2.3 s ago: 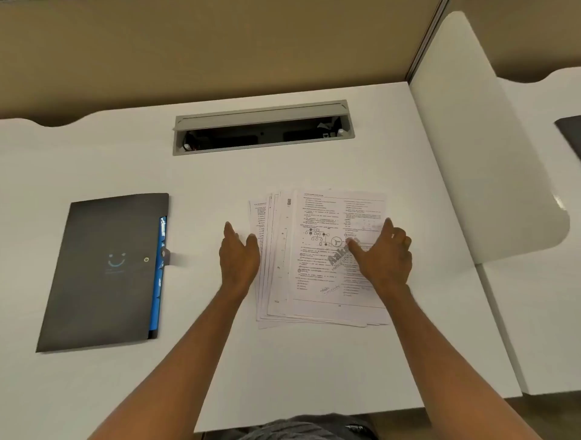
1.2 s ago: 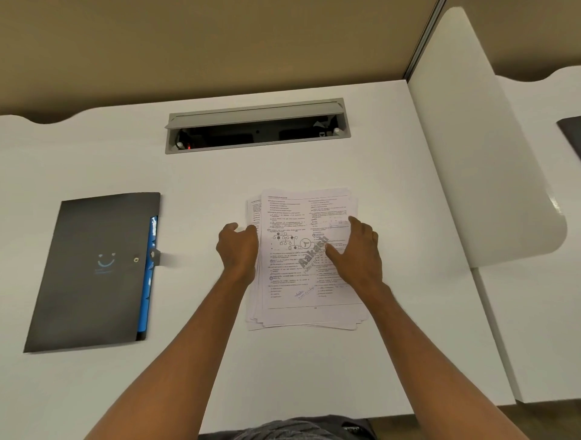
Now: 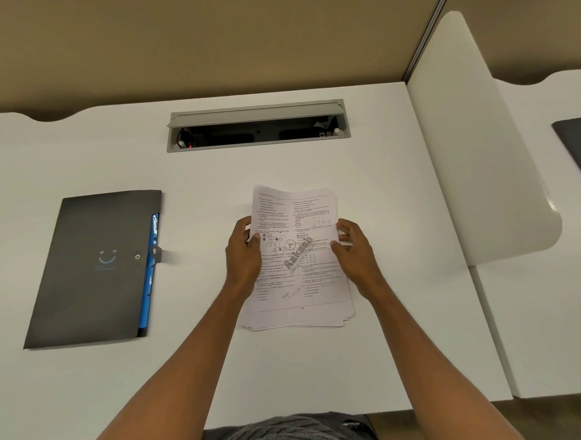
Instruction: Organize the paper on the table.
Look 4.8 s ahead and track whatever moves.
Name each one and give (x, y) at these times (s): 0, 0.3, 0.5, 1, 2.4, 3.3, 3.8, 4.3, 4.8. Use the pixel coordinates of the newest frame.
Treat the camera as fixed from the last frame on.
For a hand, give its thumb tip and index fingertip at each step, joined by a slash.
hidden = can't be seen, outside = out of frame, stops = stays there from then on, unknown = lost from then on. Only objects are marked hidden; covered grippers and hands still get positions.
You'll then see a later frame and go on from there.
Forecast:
stack of printed papers: (296, 257) (302, 247) (305, 236) (301, 205) (277, 193) (291, 245) (300, 215) (305, 223) (264, 237)
left hand: (256, 234)/(257, 219) (259, 224)/(259, 210) (259, 214)/(258, 198) (276, 206)/(275, 190) (269, 221)/(260, 199) (235, 233)/(242, 220) (262, 230)/(253, 205) (261, 238)/(258, 219) (223, 225)/(230, 223)
right hand: (333, 241)/(340, 221) (334, 229)/(343, 215) (327, 227)/(326, 215) (324, 210)/(325, 193) (345, 229)/(337, 211) (335, 247)/(336, 230) (340, 235)/(348, 217) (344, 240)/(351, 224) (295, 217)/(302, 155)

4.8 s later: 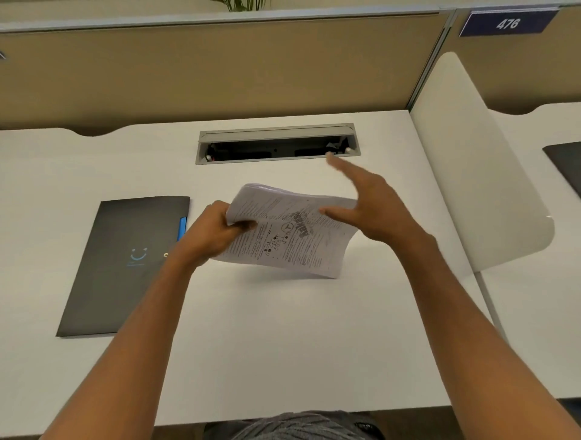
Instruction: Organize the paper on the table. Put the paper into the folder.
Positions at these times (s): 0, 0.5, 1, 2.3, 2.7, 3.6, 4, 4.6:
stack of printed papers: (289, 233) (212, 240) (126, 233) (168, 257) (171, 263) (87, 237) (53, 216) (47, 217)
dark gray folder with blue dividers: (128, 265) (128, 265) (128, 265) (128, 265) (128, 265) (97, 255) (114, 242) (119, 238)
left hand: (254, 221)/(259, 219) (206, 204)/(206, 176) (164, 235)/(178, 230) (152, 247)/(147, 234) (177, 261)/(140, 234) (110, 237)/(123, 209) (97, 224)/(112, 207) (126, 233)/(99, 195)
right hand: (319, 213)/(326, 161) (287, 211)/(279, 212) (236, 229)/(238, 221) (246, 263)/(257, 255) (248, 270)/(259, 262) (221, 242)/(229, 235) (219, 217)/(228, 209) (226, 209)/(234, 202)

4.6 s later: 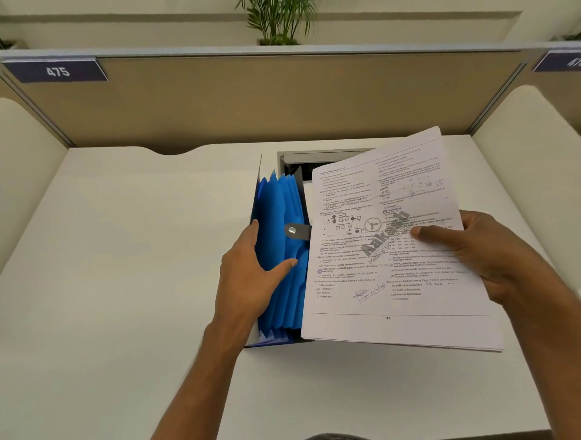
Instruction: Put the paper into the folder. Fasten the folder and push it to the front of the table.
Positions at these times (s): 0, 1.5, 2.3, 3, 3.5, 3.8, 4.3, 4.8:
stack of printed papers: (392, 247) (305, 240) (277, 255) (282, 259) (282, 259) (282, 259) hidden hidden
dark gray folder with blue dividers: (275, 259) (278, 264) (289, 261) (284, 260) (294, 261) (295, 264) (306, 275) (333, 281)
left hand: (292, 255)/(256, 217) (271, 247)/(265, 219) (260, 251)/(264, 215) (262, 242)/(257, 221) (269, 246)/(262, 222) (288, 248)/(279, 226) (338, 262)/(336, 261) (380, 281)/(364, 266)
right hand: (414, 233)/(411, 226) (312, 219)/(323, 206) (288, 241)/(283, 244) (296, 239)/(301, 242) (301, 241)/(320, 224) (330, 228)/(329, 239) (356, 240)/(349, 241) (387, 256)/(381, 261)

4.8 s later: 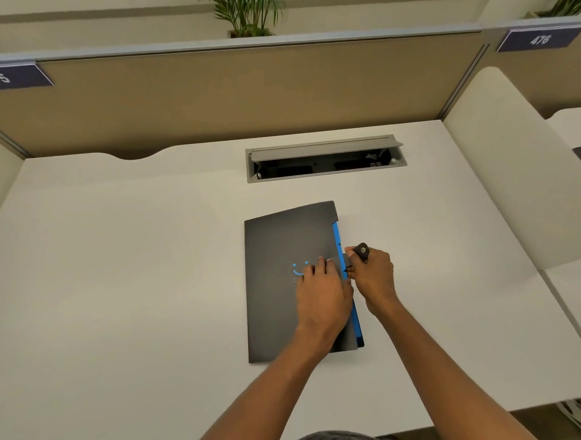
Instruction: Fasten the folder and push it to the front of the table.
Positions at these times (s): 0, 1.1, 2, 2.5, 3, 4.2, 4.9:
dark gray folder with blue dividers: (299, 281) (315, 286) (312, 287) (313, 287) (313, 287) (313, 291) (239, 270)
left hand: (346, 277)/(331, 263) (338, 303)/(323, 258) (337, 303)/(323, 259) (337, 303)/(322, 258) (336, 299)/(323, 260) (283, 295)/(258, 288) (211, 277)/(189, 274)
right hand: (353, 251)/(348, 256) (364, 275)/(362, 267) (353, 298)/(353, 276) (352, 303)/(354, 279) (351, 286)/(353, 270) (334, 291)/(359, 272) (263, 265)/(284, 244)

